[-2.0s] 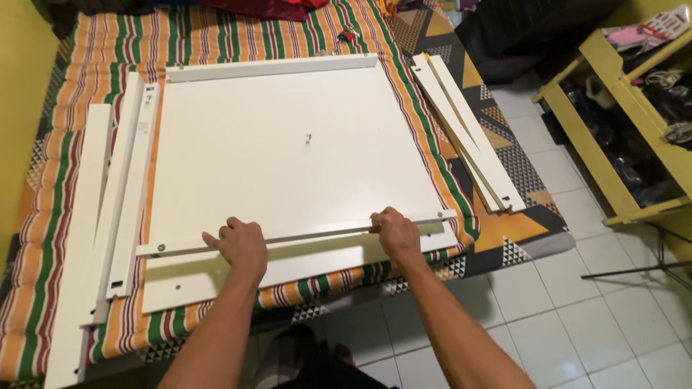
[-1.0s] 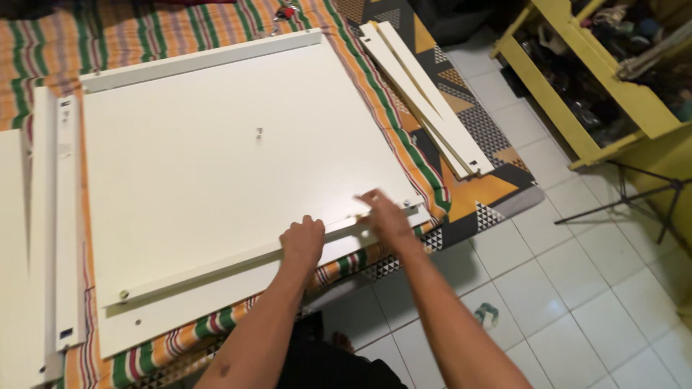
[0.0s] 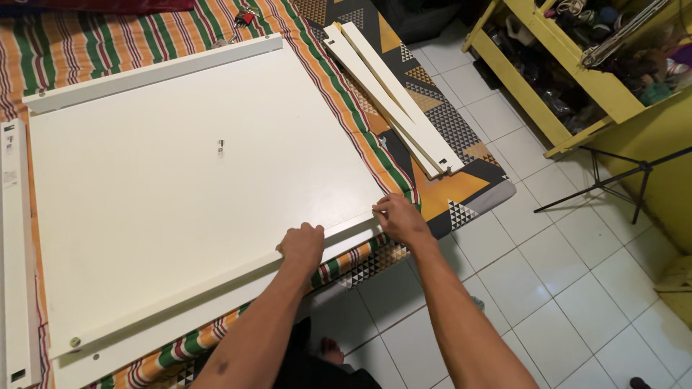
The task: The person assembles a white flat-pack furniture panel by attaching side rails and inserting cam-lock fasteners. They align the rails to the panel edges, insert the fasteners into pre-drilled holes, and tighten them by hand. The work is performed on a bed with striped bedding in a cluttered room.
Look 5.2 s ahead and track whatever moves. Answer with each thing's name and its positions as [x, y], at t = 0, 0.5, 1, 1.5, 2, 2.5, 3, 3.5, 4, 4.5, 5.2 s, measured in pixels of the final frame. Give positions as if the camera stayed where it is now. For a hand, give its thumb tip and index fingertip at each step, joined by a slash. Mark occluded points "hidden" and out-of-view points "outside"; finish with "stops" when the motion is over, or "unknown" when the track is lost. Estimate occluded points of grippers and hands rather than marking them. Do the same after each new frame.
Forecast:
white side rail: [238, 277] [239, 273] [239, 278] [238, 277] [243, 283] [235, 290] [236, 298] [227, 297] [230, 298] stops
metal rail bolt: [75, 341] [75, 341] [75, 341] [75, 341] [75, 341] [74, 350] [74, 359] [65, 366] hidden hidden hidden
metal rail bolt: [377, 210] [376, 210] [376, 212] [380, 209] [378, 227] [378, 227] hidden hidden hidden hidden hidden
left hand: [314, 247]/[315, 238] [315, 246]/[317, 235] [316, 251]/[319, 237] [314, 251]/[315, 239] [272, 265]/[277, 258] [69, 367]/[48, 338] [54, 388]/[50, 364] outside/[53, 367] outside/[46, 370] outside/[47, 370] outside/[46, 368]
right hand: [376, 211]/[374, 209] [375, 212]/[374, 209] [374, 214]/[376, 213] [377, 211]/[382, 221] [315, 238]/[306, 225] [122, 339]/[111, 329] [68, 366]/[72, 365] [69, 370]/[73, 369] [69, 370]/[84, 352] [67, 373]/[80, 354] [78, 360]/[100, 348]

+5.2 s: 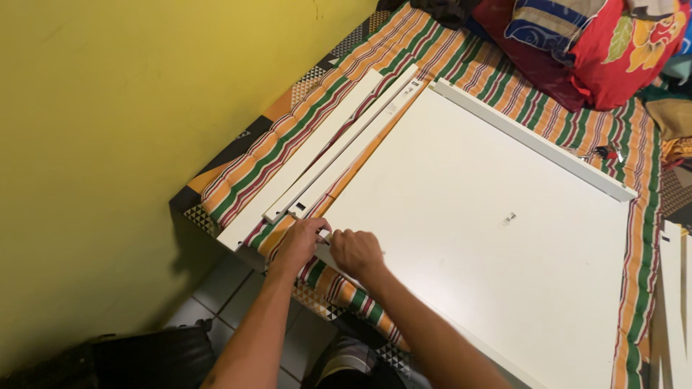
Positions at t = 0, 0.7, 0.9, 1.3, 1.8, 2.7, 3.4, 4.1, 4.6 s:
small hex key: hidden [359, 243] [361, 240] [350, 231] [345, 239] hidden hidden hidden hidden
left hand: [311, 239]/[326, 230] [339, 245]/[338, 235] [340, 250]/[343, 235] [343, 241]/[344, 237] [331, 233]/[342, 229] [336, 242]/[334, 242] [335, 247]/[334, 242] stops
right hand: [336, 243]/[344, 249] [362, 218]/[357, 213] [366, 216]/[362, 209] [350, 218]/[348, 213] [359, 229]/[349, 228] [333, 243]/[338, 244] [329, 226]/[327, 216] [338, 233]/[346, 233] [333, 227]/[353, 233]

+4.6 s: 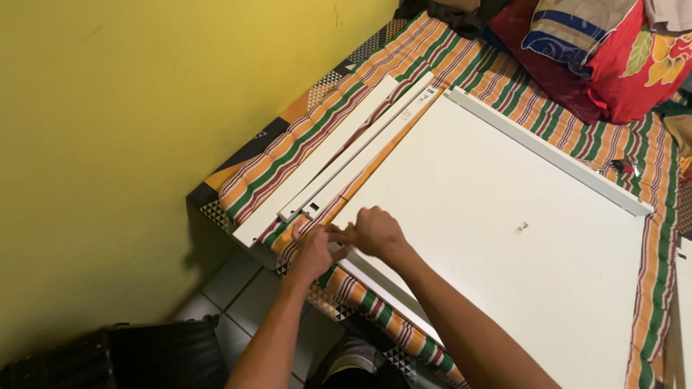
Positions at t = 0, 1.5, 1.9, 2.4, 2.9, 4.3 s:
left hand: [350, 249]/[348, 243] [342, 244]/[344, 244] [327, 229]/[345, 237] [327, 245]/[349, 220] [327, 250]/[347, 225] [336, 253]/[345, 227]
right hand: [347, 228]/[365, 235] [344, 231]/[346, 217] [359, 241]/[354, 228] [354, 229]/[372, 234] [354, 245]/[354, 234] [348, 232]/[358, 230]

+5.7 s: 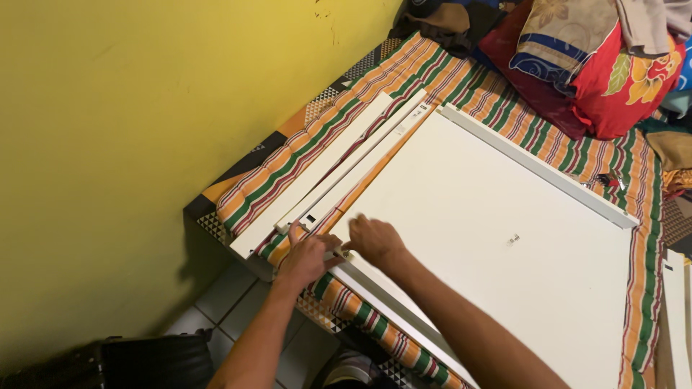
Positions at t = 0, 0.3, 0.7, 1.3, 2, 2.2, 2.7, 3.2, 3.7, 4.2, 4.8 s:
right hand: [347, 250]/[362, 235] [353, 236]/[366, 242] [346, 246]/[350, 248] [351, 242]/[360, 249] [352, 249]/[368, 259] [341, 252]/[358, 257] [347, 246]/[366, 248] [344, 250]/[371, 247] [342, 244]/[350, 247] [349, 241]/[342, 245] [357, 246]/[356, 254]

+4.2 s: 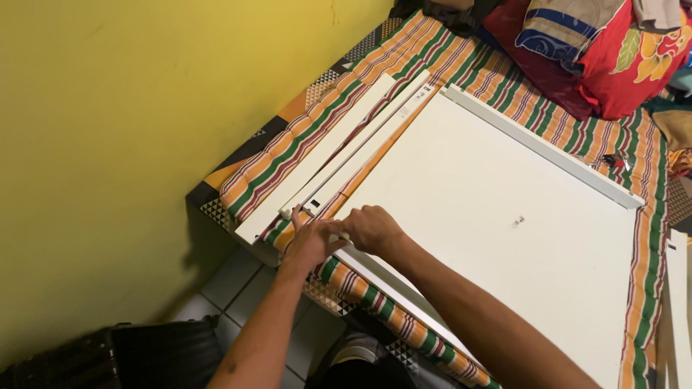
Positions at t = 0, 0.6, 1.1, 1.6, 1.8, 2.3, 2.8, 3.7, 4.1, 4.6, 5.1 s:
small hex key: hidden [352, 237] [349, 231] hidden hidden hidden hidden hidden [351, 240] [349, 229] [347, 219]
right hand: [352, 227]/[346, 232] [361, 233]/[359, 240] [345, 234]/[355, 227] [359, 221]/[364, 228] [356, 224]/[366, 234] [344, 240]/[348, 246] [351, 226]/[362, 234] [350, 229]/[359, 236] [348, 246]/[357, 237] [347, 215]/[363, 222] [346, 220]/[350, 214]

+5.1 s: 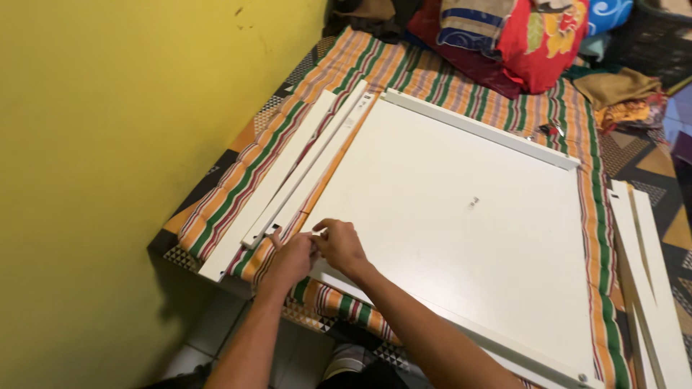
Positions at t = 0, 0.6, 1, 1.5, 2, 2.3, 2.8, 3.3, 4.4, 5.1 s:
white side rail: [432, 319] [442, 325] [442, 325] [438, 320] [435, 315] [433, 315] [433, 317] [428, 317] [439, 335] [428, 329]
small hex key: [316, 234] [414, 256] [484, 272] [597, 373] [592, 370] [583, 365] [583, 367] [577, 350] hidden [573, 347]
metal rail bolt: hidden [303, 254] [303, 254] [303, 254] [551, 371] hidden hidden hidden hidden hidden
left hand: [312, 254]/[319, 254] [336, 254]/[354, 251] [460, 276]/[475, 283] [556, 379]/[576, 364] [545, 361]/[567, 362] [541, 364]/[560, 364] [540, 362]/[556, 363] [531, 358]/[546, 361] [505, 370]/[525, 371] [527, 362]/[527, 362]
right hand: [314, 236]/[318, 229] [360, 239]/[348, 227] [489, 270]/[494, 269] [613, 371]/[615, 376] [602, 365]/[605, 373] [592, 365]/[596, 368] [593, 370]/[589, 372] [584, 368]/[597, 361] [551, 319]/[550, 315] [585, 344]/[587, 342]

